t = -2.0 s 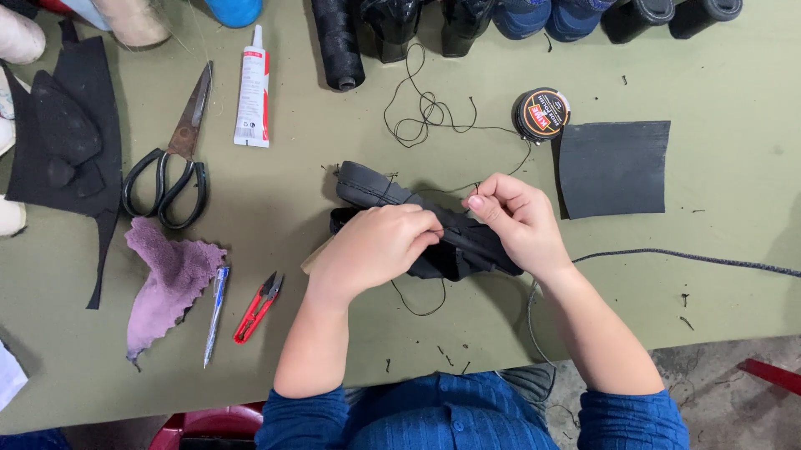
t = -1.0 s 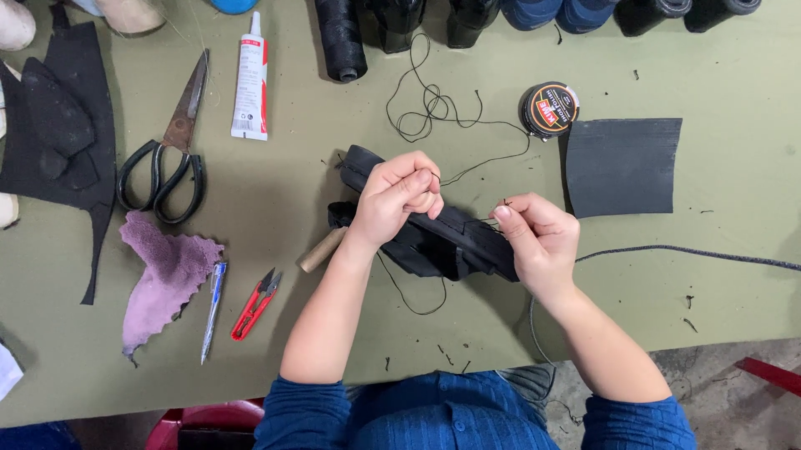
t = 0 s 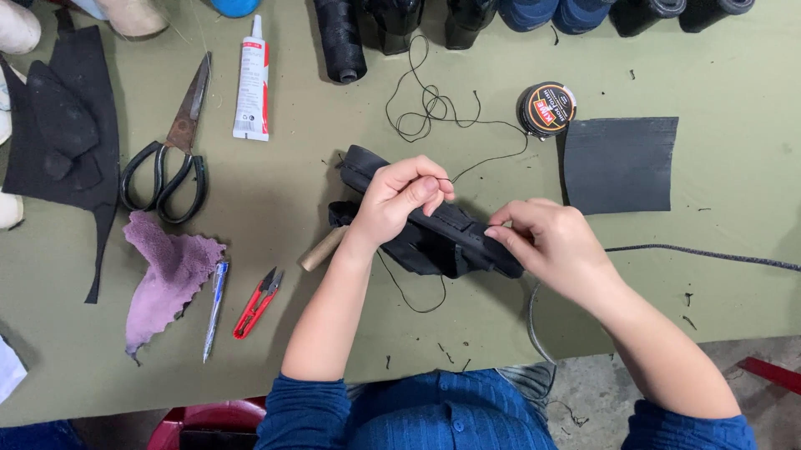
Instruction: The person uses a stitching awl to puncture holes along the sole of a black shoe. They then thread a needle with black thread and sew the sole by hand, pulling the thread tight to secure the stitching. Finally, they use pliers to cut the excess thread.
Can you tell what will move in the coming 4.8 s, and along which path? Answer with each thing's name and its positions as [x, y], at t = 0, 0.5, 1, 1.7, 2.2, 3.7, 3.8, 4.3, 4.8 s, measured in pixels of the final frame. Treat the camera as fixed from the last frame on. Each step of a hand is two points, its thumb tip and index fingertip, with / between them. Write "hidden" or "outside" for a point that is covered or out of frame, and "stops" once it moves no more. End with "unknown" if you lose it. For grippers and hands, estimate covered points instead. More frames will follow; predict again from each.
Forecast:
black thread: [454, 181] [450, 180] [507, 202] [465, 190] [428, 170] [455, 181] [453, 180] [465, 176] [462, 178]
left hand: [434, 179]/[450, 188] [433, 175]/[446, 187] [388, 161]/[384, 145] [444, 194]/[449, 209] [419, 182]/[431, 200] [451, 182]/[456, 182] stops
right hand: [497, 229]/[491, 228] [494, 232]/[478, 232] [533, 183]/[538, 188] [491, 163]/[475, 149] [469, 225]/[475, 225] [460, 222]/[458, 219] [460, 222]/[462, 221] [475, 245]/[476, 251] [479, 237]/[481, 246]

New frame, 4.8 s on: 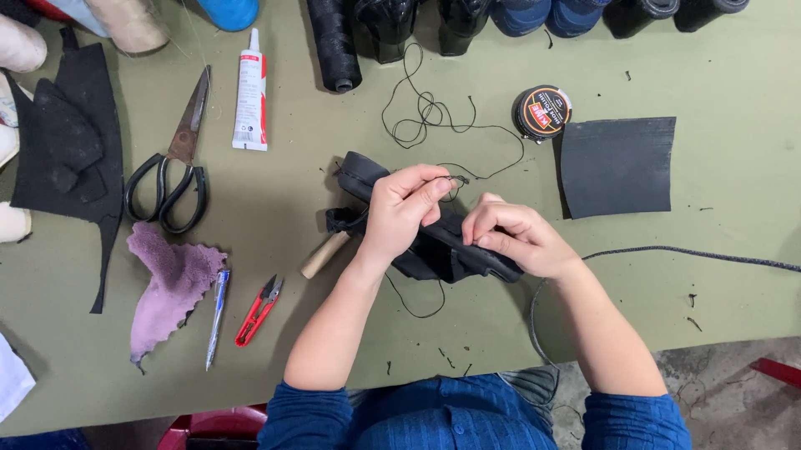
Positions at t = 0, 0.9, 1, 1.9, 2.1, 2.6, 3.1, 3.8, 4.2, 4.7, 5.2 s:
black thread: [457, 183] [454, 222] [457, 226] [458, 220] [461, 216] [469, 220] [469, 233] [464, 239] [462, 238] stops
left hand: [446, 182]/[454, 182] [427, 226]/[442, 241] [445, 232]/[461, 241] [447, 232]/[451, 201] [456, 234]/[466, 218] [460, 229]/[465, 224] [455, 231]/[462, 231] [451, 245]/[457, 245] [449, 242]/[455, 241] [447, 238]/[451, 239] [445, 237]/[449, 238]
right hand: [475, 241]/[477, 250] [456, 235]/[459, 218] [455, 234]/[459, 227] [459, 227]/[457, 236] [461, 224]/[459, 233] [472, 221]/[466, 212] [474, 244]/[487, 186] [471, 237]/[472, 242] [464, 242]/[468, 241] [478, 244]/[484, 233] [493, 253]/[496, 257]

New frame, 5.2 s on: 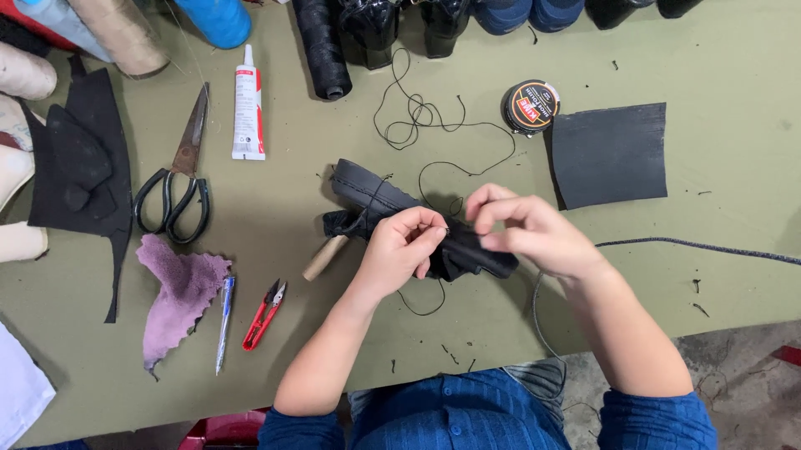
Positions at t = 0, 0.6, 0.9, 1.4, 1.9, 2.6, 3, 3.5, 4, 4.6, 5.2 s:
black thread: [449, 230] [458, 232] [458, 229] [474, 253] [468, 241] [464, 232] [463, 227] [464, 230] [461, 232] [458, 220] [462, 215]
left hand: [438, 233]/[442, 233] [436, 225]/[439, 225] [429, 219]/[431, 223] [436, 225]/[435, 241] [430, 217]/[428, 234] [426, 217]/[426, 234] [447, 237]/[444, 249] [446, 231]/[444, 247] [434, 223]/[434, 238] [324, 283]/[315, 256] [288, 307]/[276, 289]
right hand: [482, 244]/[486, 248] [518, 254]/[519, 259] [520, 268]/[522, 274] [539, 247]/[538, 256] [543, 237]/[545, 246] [514, 249]/[517, 257] [474, 230]/[449, 219] [478, 229]/[484, 242] [468, 230]/[477, 242] [466, 224]/[464, 227] [468, 215]/[465, 222]

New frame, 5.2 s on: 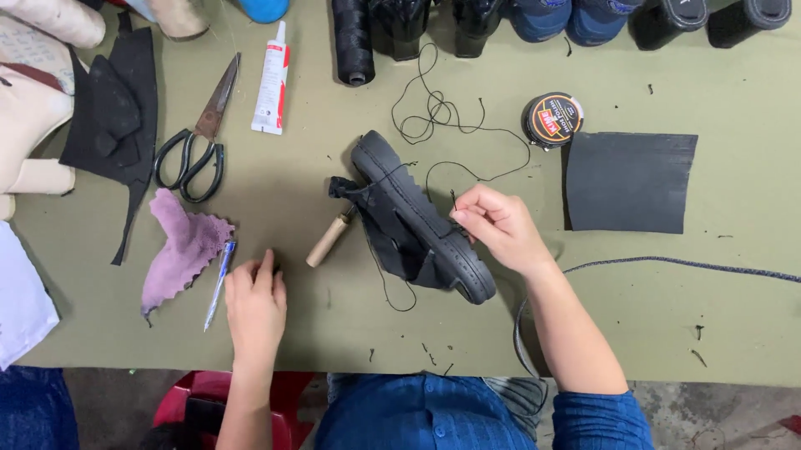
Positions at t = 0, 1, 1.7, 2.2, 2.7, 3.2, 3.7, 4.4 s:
red thread snips: hidden [411, 252] [420, 243] [426, 238] [432, 245] [416, 194] [405, 189] [412, 156]
black thread: [453, 212] [449, 222] [448, 223] [449, 223] [475, 232] [468, 181] [444, 200] [448, 178]
left hand: [277, 277]/[268, 257] [424, 260]/[414, 237] [438, 250]/[424, 238] [432, 246]/[416, 241] [444, 254]/[450, 234] [452, 201]/[450, 206] [443, 196]/[444, 199] [446, 165]/[446, 171]
right hand: [459, 213]/[455, 220] [452, 225]/[449, 226] [450, 227]/[443, 228] [453, 223]/[446, 227] [485, 205]/[477, 181] [522, 176]/[520, 161] [436, 236]/[432, 232] [444, 257]/[453, 261]

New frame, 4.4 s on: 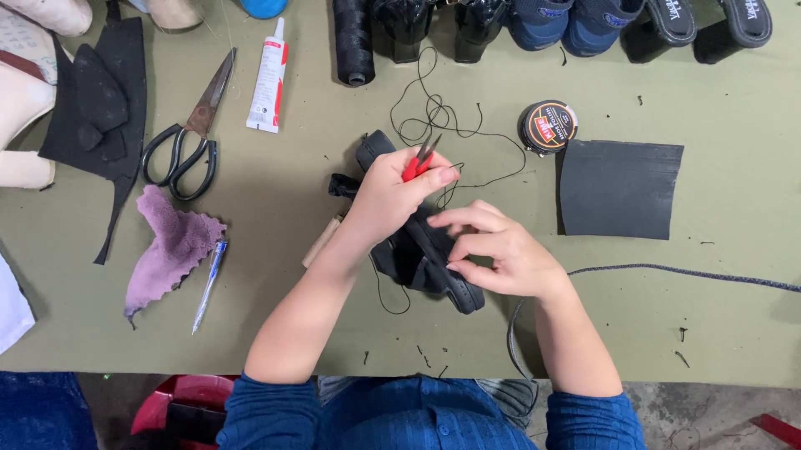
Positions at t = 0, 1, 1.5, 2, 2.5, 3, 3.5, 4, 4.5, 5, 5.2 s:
black sandal: [411, 229] [408, 228] [408, 228] [408, 228] [408, 228] [403, 233] [402, 273] [401, 280] [402, 266] [406, 265] [396, 269]
red thread snips: [419, 161] [424, 311] [370, 293] [323, 279] [282, 266] [274, 247] stops
black thread: [451, 184] [462, 259] [461, 265] [478, 255] [543, 210] [510, 236] stops
left hand: [452, 171]/[450, 176] [435, 272]/[447, 306] [443, 267]/[451, 300] [432, 285]/[441, 315] [289, 265]/[278, 252] [277, 264]/[249, 236] [276, 263]/[248, 235] [278, 264]/[254, 235] [283, 268]/[278, 250] [430, 288]/[429, 275] [451, 302]/[430, 301]
right hand: [447, 263]/[456, 266] [466, 262]/[470, 265] [462, 267]/[465, 270] [488, 256]/[487, 263] [634, 167]/[672, 143] [427, 309]/[483, 257] [467, 296]/[477, 261] [474, 301]/[478, 264] [477, 293]/[482, 265] [470, 303]/[509, 266] [458, 312]/[501, 282]

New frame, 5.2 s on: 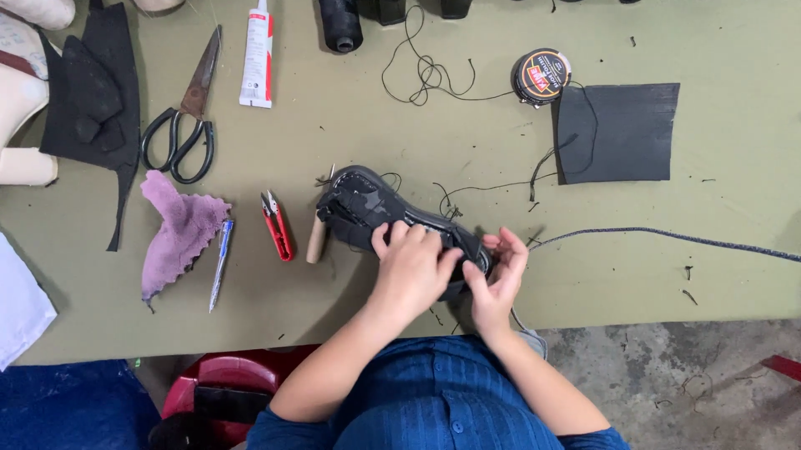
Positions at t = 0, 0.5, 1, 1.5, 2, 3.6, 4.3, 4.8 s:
wooden-handled stitching awl: [317, 235] [317, 235] [317, 235] [317, 235] [317, 235] [317, 235] [322, 256] [394, 283]
black thread: [507, 184] [507, 184] [467, 213] [555, 189] [512, 180] [361, 240] [507, 192] [507, 192]
left hand: [456, 254]/[436, 256] [446, 268]/[431, 275] [444, 270]/[433, 256] [428, 262]/[421, 264] [427, 270]/[422, 261] [49, 241]/[59, 301] [321, 280]/[313, 258] [391, 306]/[387, 287]
right hand: [464, 264]/[504, 231] [494, 243]/[499, 217] [468, 209]/[473, 223] [719, 128]/[696, 147] [504, 223]/[527, 187] [470, 257]/[457, 268] [477, 262]/[467, 266] [479, 253]/[466, 260]

